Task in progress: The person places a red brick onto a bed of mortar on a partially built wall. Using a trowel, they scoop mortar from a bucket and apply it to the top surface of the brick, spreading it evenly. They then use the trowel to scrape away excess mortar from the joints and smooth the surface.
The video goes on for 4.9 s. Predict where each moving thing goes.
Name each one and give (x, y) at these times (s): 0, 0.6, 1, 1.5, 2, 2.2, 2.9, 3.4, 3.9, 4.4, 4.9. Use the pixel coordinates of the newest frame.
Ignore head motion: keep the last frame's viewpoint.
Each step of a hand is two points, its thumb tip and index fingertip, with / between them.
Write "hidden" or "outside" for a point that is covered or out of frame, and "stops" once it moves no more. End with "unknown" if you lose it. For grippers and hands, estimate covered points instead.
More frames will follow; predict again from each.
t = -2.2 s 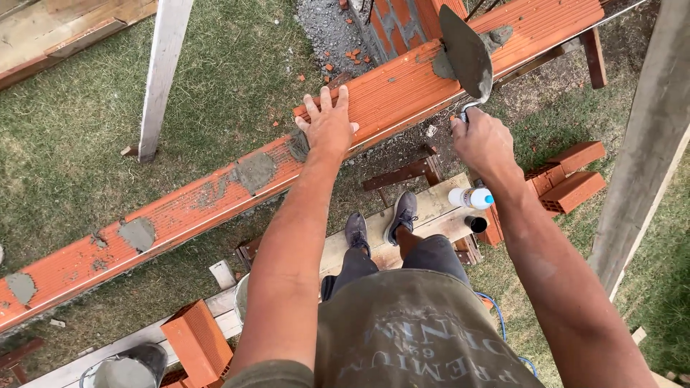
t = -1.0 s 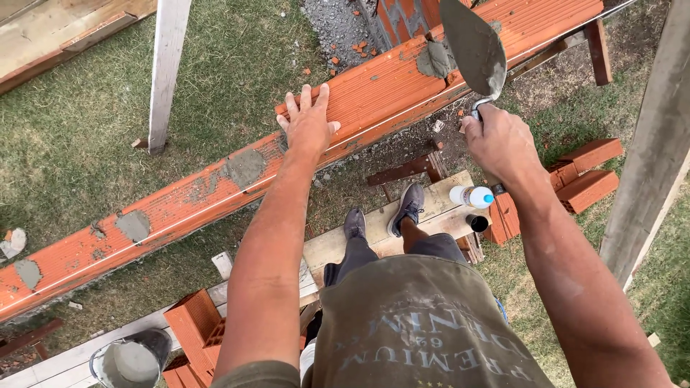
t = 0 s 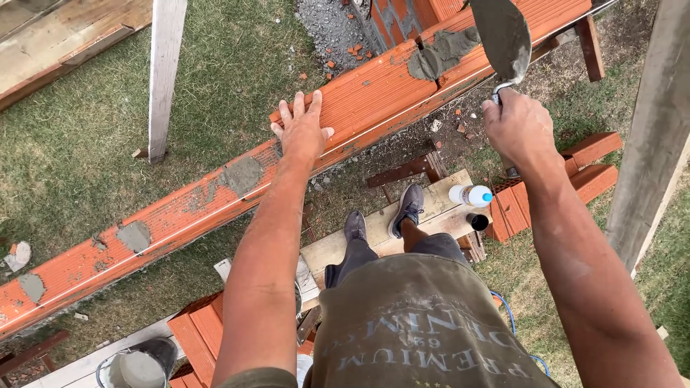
steel masonry trowel with wooden handle: (505, 45) (453, 73) (459, 60) (452, 65) (445, 68) (471, 51) (494, 41) (453, 65) (452, 66) (450, 63) (457, 55)
right hand: (485, 108)/(495, 116) (448, 134)/(454, 141) (450, 131)/(461, 138) (442, 130)/(452, 136) (439, 129)/(449, 135) (455, 124)/(464, 127) (478, 104)/(483, 117) (445, 132)/(457, 137) (447, 128)/(453, 137) (441, 126)/(451, 133) (446, 126)/(457, 135)

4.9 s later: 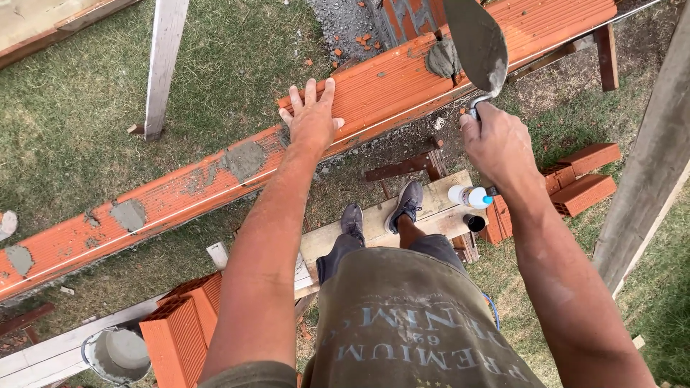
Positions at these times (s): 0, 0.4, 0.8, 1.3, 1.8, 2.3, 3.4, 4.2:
steel masonry trowel with wooden handle: (480, 52) (460, 58) (464, 61) (464, 56) (473, 53) (472, 57) (474, 55) (485, 47)
right hand: (462, 124)/(471, 134) (447, 124)/(458, 131) (452, 125)/(461, 133) (452, 126)/(462, 133) (461, 122)/(468, 132) (461, 122)/(468, 129) (460, 127)/(468, 134) (539, 20)/(564, 24)

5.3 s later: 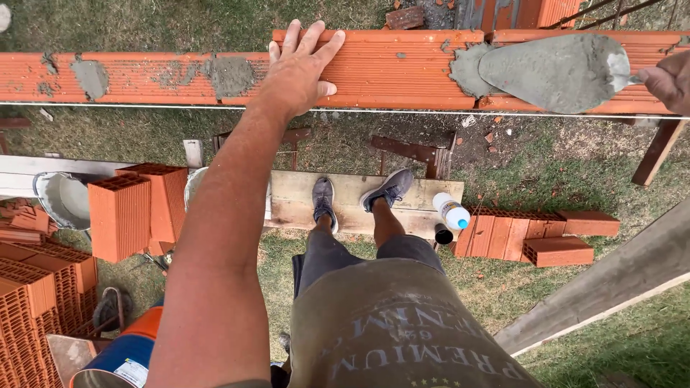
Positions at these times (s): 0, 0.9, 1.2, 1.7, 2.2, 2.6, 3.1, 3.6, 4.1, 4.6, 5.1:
steel masonry trowel with wooden handle: (566, 73) (426, 99) (376, 98) (273, 94) (273, 90) (361, 130) (306, 74) (288, 65) (273, 65) (271, 65) (284, 69)
left hand: (328, 90)/(340, 33) (307, 90)/(317, 32) (296, 92)/(297, 19) (291, 93)/(286, 22) (294, 94)/(286, 19) (277, 51)/(267, 10) (294, 99)/(280, 21) (288, 100)/(277, 26) (294, 98)/(279, 23) stops
right hand: (634, 73)/(667, 90) (394, 164)/(411, 160) (345, 178)/(346, 160) (245, 152)/(252, 141) (255, 142)/(255, 136) (322, 149)/(343, 131) (290, 135)/(307, 125) (310, 123)/(321, 93) (289, 119)/(292, 84) (291, 124)/(298, 90) (303, 127)/(314, 93)

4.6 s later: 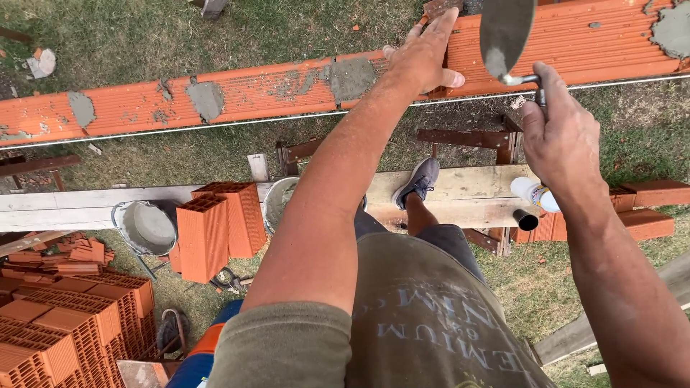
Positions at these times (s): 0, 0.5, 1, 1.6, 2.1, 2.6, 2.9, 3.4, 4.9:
steel masonry trowel with wooden handle: (505, 43) (494, 49) (546, 29) (543, 24) outside outside outside outside (581, 14)
left hand: (460, 85)/(454, 6) (460, 83)/(454, 6) (463, 82)/(457, 2) (460, 83)/(452, 8) (571, 35)/outside (574, 67)/outside (576, 65)/outside (571, 66)/outside (452, 93)/(469, 6)
right hand: (530, 104)/(537, 65) (519, 108)/(527, 70) (558, 94)/(570, 44) (553, 90)/(576, 45) outside outside outside outside (583, 76)/(597, 39)

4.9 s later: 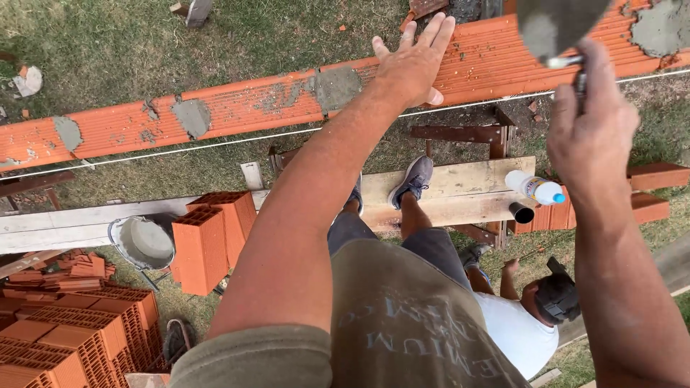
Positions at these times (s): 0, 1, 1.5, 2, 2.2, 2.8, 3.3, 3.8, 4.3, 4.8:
steel masonry trowel with wooden handle: (558, 30) hidden hidden outside outside (518, 41) (494, 57) (571, 79) (545, 154) (523, 111)
left hand: (438, 105)/(450, 18) (557, 71)/outside (548, 89)/(567, 5) (548, 87)/(568, 4) (544, 83)/outside (446, 86)/(444, 18) (446, 87)/(444, 18) (446, 90)/(447, 21) (441, 87)/(468, 50) (441, 85)/(467, 48)
right hand: (563, 91)/(575, 54) outside unknown

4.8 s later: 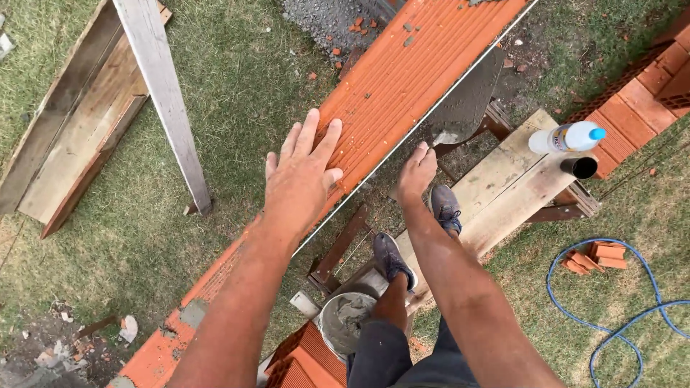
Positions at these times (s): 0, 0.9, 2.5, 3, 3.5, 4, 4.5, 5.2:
steel masonry trowel with wooden handle: (466, 106) (385, 249) hidden hidden outside outside (325, 75) (262, 111)
left hand: (337, 173)/(335, 126) (339, 169)/(339, 119) (393, 341)/(392, 327) (296, 183)/(270, 177) (290, 176)/(272, 169) (288, 173)/(272, 167) (290, 177)/(271, 172) (272, 187)/(254, 182)
right hand: (423, 145)/(416, 158) (400, 312)/(397, 335) unknown

